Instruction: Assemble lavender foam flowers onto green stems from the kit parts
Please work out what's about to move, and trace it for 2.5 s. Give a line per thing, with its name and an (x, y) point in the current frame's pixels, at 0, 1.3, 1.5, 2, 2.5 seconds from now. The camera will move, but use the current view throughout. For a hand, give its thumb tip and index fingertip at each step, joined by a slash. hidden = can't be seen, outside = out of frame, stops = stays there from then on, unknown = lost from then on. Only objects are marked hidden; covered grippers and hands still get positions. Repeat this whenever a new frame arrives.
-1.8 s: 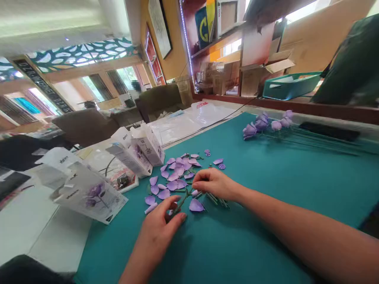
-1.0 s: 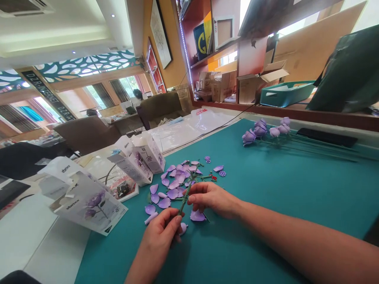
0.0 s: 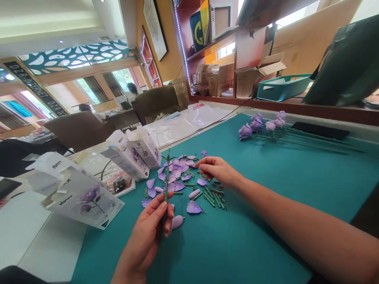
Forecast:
left hand: (171, 200)/(172, 194) (171, 200)/(168, 188) stops
right hand: (198, 168)/(196, 167) (210, 167)/(208, 170) (219, 173)/(217, 175) (225, 176)/(220, 177) (222, 182)/(218, 182)

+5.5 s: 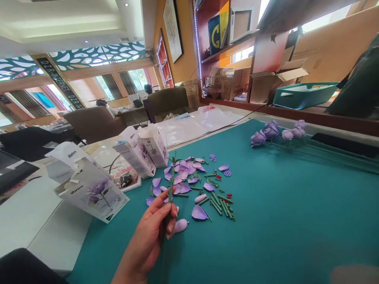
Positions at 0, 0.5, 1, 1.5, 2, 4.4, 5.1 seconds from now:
green flower stem with sepals: (170, 198) (169, 196) (170, 195) (172, 198) (180, 204) (183, 200) (186, 201)
left hand: (174, 202)/(171, 190) (171, 202)/(171, 192) (172, 199)/(169, 192) (176, 202)/(173, 193) (183, 207)/(180, 190) unknown

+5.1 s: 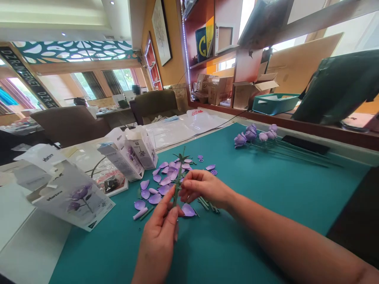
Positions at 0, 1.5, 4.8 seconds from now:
green flower stem with sepals: (175, 199) (169, 194) hidden
right hand: (182, 182)/(186, 186) (211, 179)/(206, 181) outside

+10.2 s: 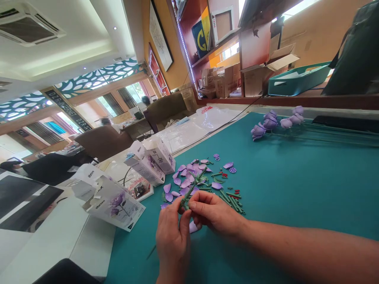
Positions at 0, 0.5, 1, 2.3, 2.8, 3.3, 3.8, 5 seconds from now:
green flower stem with sepals: (184, 203) (184, 202) (185, 202) (186, 204) (187, 201) (187, 202) (187, 201) (170, 200)
left hand: (187, 212)/(183, 197) (186, 213)/(183, 197) (186, 213)/(182, 198) (187, 211)/(188, 206) (188, 208)/(194, 211) (190, 208)/(195, 215) (189, 208)/(194, 216) (177, 207)/(175, 215)
right hand: (188, 203)/(192, 209) (188, 203)/(192, 209) (187, 204)/(192, 209) (187, 205)/(192, 209) (187, 205)/(190, 202) (189, 204)/(191, 205) (190, 204)/(191, 205) (237, 189)/(234, 193)

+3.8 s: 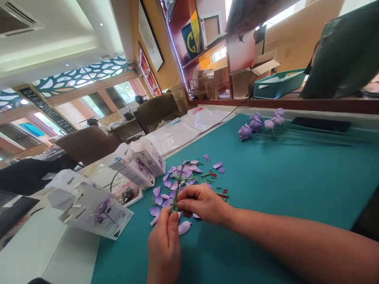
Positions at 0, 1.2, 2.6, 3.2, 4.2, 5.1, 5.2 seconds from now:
green flower stem with sepals: (174, 204) (157, 204) (180, 208) (180, 208) (183, 209) stops
left hand: (176, 212)/(181, 219) (164, 211)/(162, 220) (179, 216)/(184, 210) (178, 216)/(180, 209) (183, 218)/(183, 207) (186, 214)/(191, 219) (186, 214)/(191, 217)
right hand: (177, 207)/(178, 209) (225, 189)/(222, 194) (187, 207)/(189, 203) (186, 206)/(192, 206) (184, 208)/(192, 209) (184, 205)/(189, 200) (184, 205)/(189, 200)

